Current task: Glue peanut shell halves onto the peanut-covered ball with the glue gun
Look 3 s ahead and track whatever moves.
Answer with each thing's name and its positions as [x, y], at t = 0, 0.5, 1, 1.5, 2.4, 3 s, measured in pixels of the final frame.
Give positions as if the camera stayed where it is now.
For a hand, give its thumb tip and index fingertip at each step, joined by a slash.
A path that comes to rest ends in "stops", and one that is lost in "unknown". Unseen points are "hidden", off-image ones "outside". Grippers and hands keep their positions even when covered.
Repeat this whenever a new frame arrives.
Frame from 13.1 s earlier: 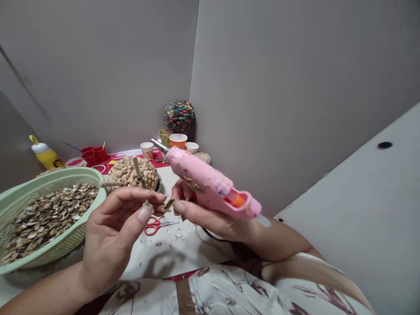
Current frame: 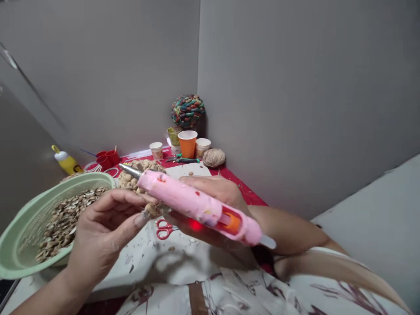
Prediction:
pink hot glue gun: [194, 205] [177, 194] [181, 192] [182, 185] [177, 185] [204, 132]
small peanut shell piece: [152, 210] hidden hidden hidden [164, 203] [159, 189]
left hand: [145, 215]/[139, 202] [158, 204]/[155, 195] [163, 202]/[157, 197] [164, 204]/[160, 198] [165, 205]/[158, 199] [163, 194]/[158, 187]
right hand: [163, 224]/[173, 208] [171, 210]/[168, 195] [172, 204]/[172, 194] [168, 203]/[180, 197] [173, 201]/[186, 200] [192, 150]/[185, 143]

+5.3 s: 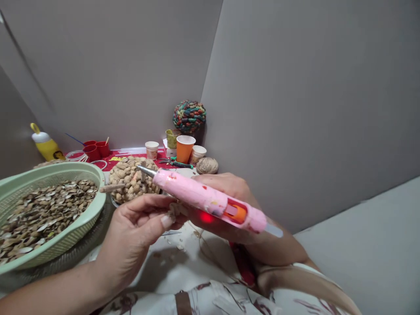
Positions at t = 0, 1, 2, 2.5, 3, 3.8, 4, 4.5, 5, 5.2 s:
pink hot glue gun: [207, 199] [242, 196] [207, 228] [194, 210] [185, 197] [229, 226] [218, 231] [212, 230] [213, 229] [217, 214]
small peanut shell piece: [175, 211] [122, 218] [150, 223] [165, 225] [166, 219] [150, 200] [153, 197] [155, 199] [154, 199] [156, 201]
left hand: [179, 215]/[173, 203] [120, 226]/[113, 217] [163, 234]/[163, 229] [163, 230]/[159, 220] [167, 226]/[156, 217] [151, 207]/[145, 207] [152, 204]/[135, 198] [154, 206]/[140, 202] [152, 206]/[139, 203] [156, 212]/[146, 211]
right hand: [178, 219]/[198, 212] [188, 216]/[194, 205] [186, 225]/[180, 222] unknown

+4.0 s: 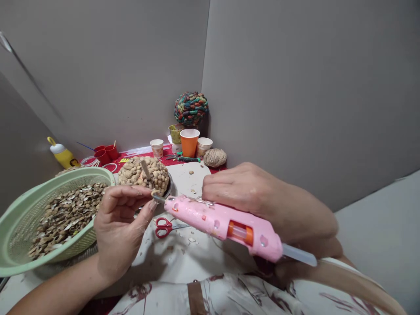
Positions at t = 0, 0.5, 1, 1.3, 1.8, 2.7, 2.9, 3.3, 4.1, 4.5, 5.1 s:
pink hot glue gun: [220, 222] [215, 222] [215, 220] [219, 206] [199, 109] [185, 203] [184, 209] stops
small peanut shell piece: [156, 194] [158, 196] [157, 196] [161, 198] [169, 203] [154, 184] stops
left hand: [156, 201]/[139, 196] [158, 203]/[144, 200] [156, 203]/[143, 201] [162, 208]/[151, 208] [164, 206]/[167, 206] [155, 187]/[145, 182] [155, 188]/[145, 183] [157, 188]/[147, 183] [156, 188]/[147, 183] [156, 187]/[146, 182] [154, 183]/[147, 180]
right hand: [212, 205]/[230, 215] [208, 204]/[227, 217] [207, 200]/[230, 216] [206, 196]/[228, 205] [182, 111]/[186, 129] [170, 210]/[185, 204] [172, 213]/[187, 209] [177, 209]/[187, 210] [177, 207]/[190, 208] [180, 208]/[191, 209] [181, 206]/[192, 209]

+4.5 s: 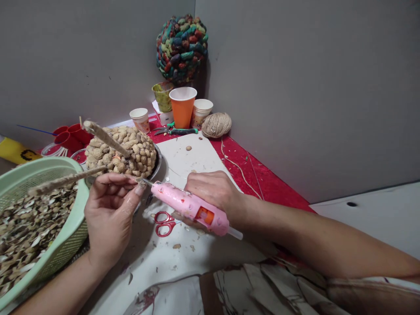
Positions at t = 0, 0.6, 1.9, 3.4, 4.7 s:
left hand: [142, 187]/[125, 181] [137, 185]/[126, 180] [144, 187]/[134, 180] [148, 191]/[136, 175] [142, 186]/[131, 175]
right hand: [181, 209]/[196, 206] [182, 206]/[198, 207] [191, 198]/[202, 202] [191, 199]/[202, 203] [189, 202]/[205, 204]

